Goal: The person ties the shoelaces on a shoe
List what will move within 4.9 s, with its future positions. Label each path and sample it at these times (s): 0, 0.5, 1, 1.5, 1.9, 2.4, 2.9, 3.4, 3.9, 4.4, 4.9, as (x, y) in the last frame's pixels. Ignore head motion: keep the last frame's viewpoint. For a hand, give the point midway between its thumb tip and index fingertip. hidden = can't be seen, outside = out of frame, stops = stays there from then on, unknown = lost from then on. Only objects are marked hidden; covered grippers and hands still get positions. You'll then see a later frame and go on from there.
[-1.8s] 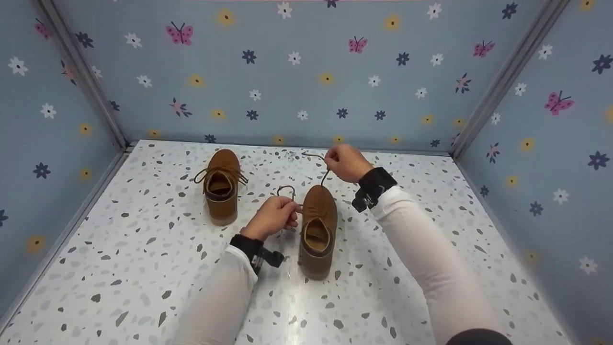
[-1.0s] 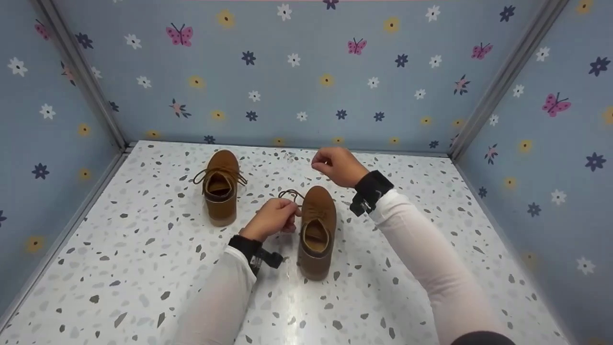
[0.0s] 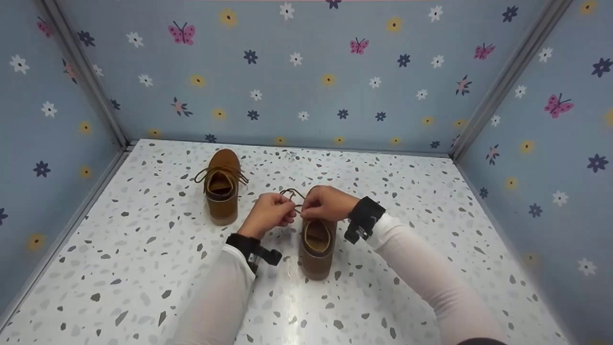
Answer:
brown shoelace: (299, 203) (297, 203) (293, 203) (295, 203) (298, 203) (300, 203) (304, 205) (313, 208) stops
left hand: (288, 203) (283, 201) (272, 186) (283, 186) (285, 191) (283, 191) (289, 193) (298, 201) (308, 217) (294, 196) (304, 193)
right hand: (297, 211) (300, 205) (300, 207) (301, 208) (305, 205) (312, 198) stops

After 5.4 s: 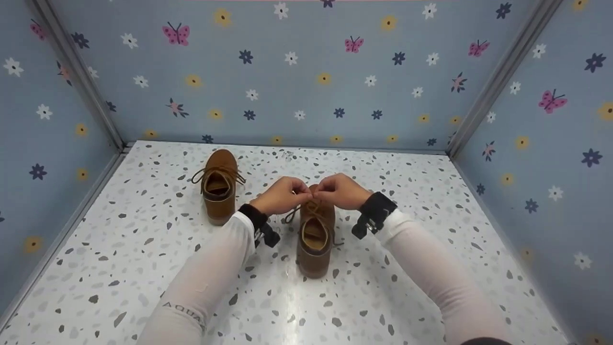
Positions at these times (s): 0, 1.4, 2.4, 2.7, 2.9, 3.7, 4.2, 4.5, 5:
left hand: (304, 193) (302, 191) (296, 190) (296, 191) (296, 192) (291, 194) (292, 206) (294, 213) (294, 216)
right hand: (308, 193) (317, 214) (320, 212) (318, 209) (313, 207) stops

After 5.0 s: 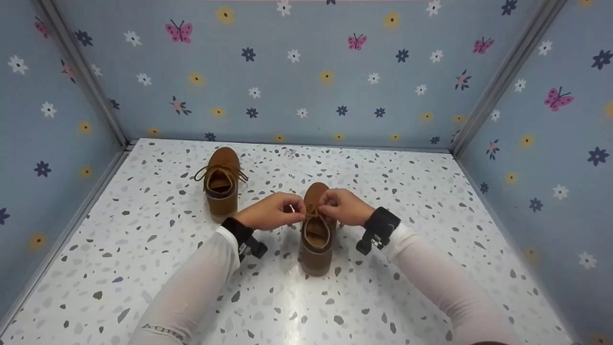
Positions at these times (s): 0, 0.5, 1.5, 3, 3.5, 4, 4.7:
left hand: (297, 214) (297, 213) (301, 222) (307, 203) stops

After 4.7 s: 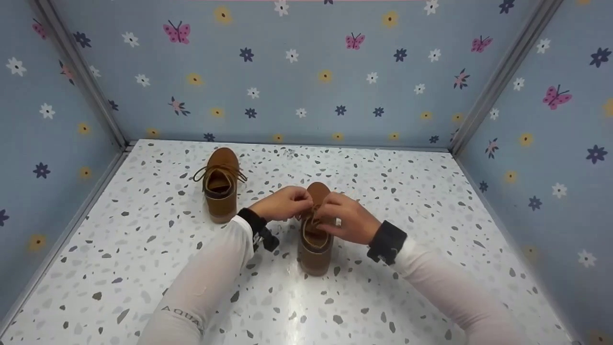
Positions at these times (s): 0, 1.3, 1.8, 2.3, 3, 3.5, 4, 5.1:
left hand: (304, 202) (290, 198) (292, 192) (291, 200) (291, 195) (296, 188) (304, 179) (298, 188)
right hand: (312, 216) (341, 194) (340, 198) (339, 202) (344, 198) (339, 189) (344, 187) (351, 190)

